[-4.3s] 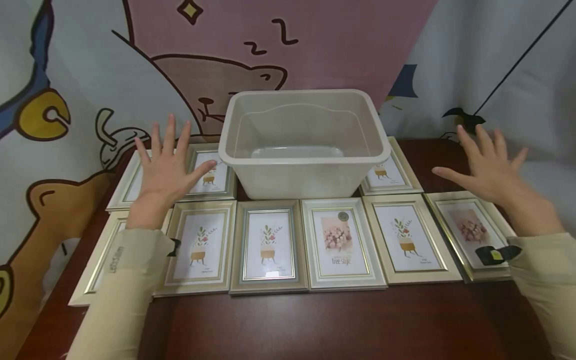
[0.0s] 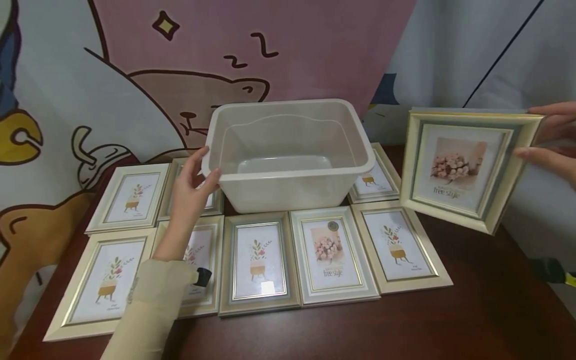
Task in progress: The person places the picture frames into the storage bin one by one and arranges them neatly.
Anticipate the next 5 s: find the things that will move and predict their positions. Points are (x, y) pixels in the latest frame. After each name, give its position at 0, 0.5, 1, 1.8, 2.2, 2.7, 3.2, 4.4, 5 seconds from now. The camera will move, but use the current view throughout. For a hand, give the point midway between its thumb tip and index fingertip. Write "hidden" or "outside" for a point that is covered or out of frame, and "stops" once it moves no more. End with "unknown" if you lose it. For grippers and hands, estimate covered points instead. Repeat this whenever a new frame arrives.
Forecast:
gold and blue-grey frame with pink bouquet picture: hidden hidden (422, 84) (353, 109) (343, 133) (346, 145) stops

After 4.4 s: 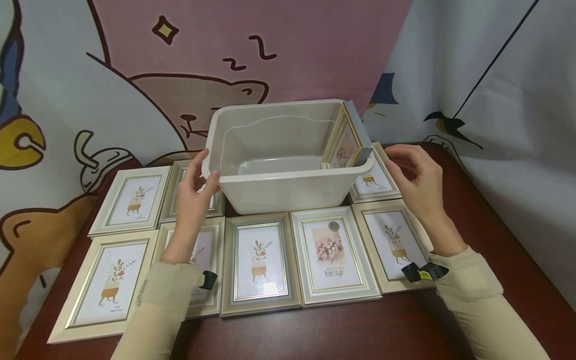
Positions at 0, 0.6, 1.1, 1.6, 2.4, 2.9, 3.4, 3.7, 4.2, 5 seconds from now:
cream frame with potted plant picture: (396, 245) (396, 245) (396, 245) (396, 245) (397, 244) (397, 243) (400, 243) (403, 241) (416, 242) (427, 208)
right hand: (395, 157) (414, 172) (422, 184) (421, 195) (415, 209) (413, 210) (418, 209) (424, 204) (451, 199) (490, 177)

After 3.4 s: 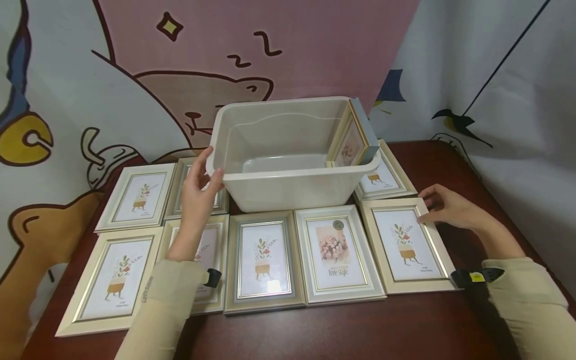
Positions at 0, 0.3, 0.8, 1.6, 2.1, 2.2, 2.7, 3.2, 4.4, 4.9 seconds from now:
cream frame with potted plant picture: (406, 244) (409, 242) (423, 243) (434, 208) (440, 183) (440, 179) (447, 157) (451, 138) (461, 80) (429, 63)
right hand: (425, 209) (431, 204) (459, 199) (501, 176) (518, 156) (521, 153) (533, 134) (542, 120) (565, 69) (543, 44)

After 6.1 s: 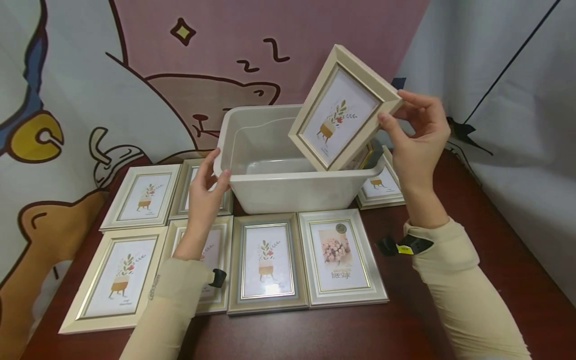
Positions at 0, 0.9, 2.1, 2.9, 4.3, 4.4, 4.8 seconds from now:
cream frame with potted plant picture: (338, 116) (340, 144) (346, 150) stops
right hand: (399, 101) (369, 137) (362, 148) (391, 166) (374, 205) (373, 207) (368, 213)

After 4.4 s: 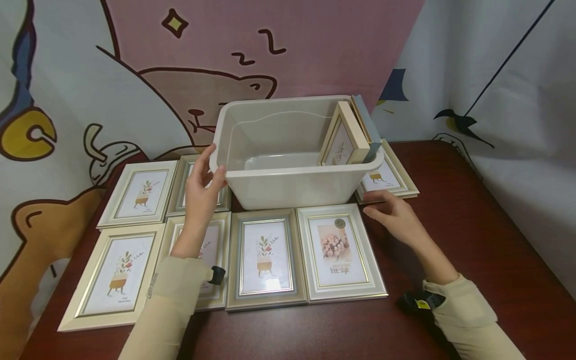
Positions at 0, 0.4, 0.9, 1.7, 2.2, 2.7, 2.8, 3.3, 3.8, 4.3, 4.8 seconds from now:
white frame with pink bouquet picture and round sticker: (338, 251) (338, 251) (339, 253) (345, 250) (356, 229) (362, 182) (359, 170) (351, 115) (346, 85) (352, 87) (338, 116)
right hand: (372, 202) (367, 208) (364, 215) (378, 207) (408, 190) (438, 150) (441, 141) (440, 99) (428, 81) (418, 87) (384, 115)

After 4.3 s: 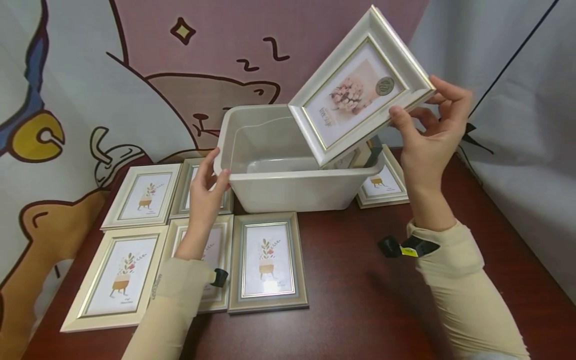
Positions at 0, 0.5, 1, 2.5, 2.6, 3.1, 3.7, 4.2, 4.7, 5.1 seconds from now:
white frame with pink bouquet picture and round sticker: (355, 94) (341, 121) (342, 138) (333, 144) stops
right hand: (417, 94) (385, 121) (365, 140) (348, 145) (348, 144) (362, 147) (377, 160) (368, 177) (349, 192) (333, 202)

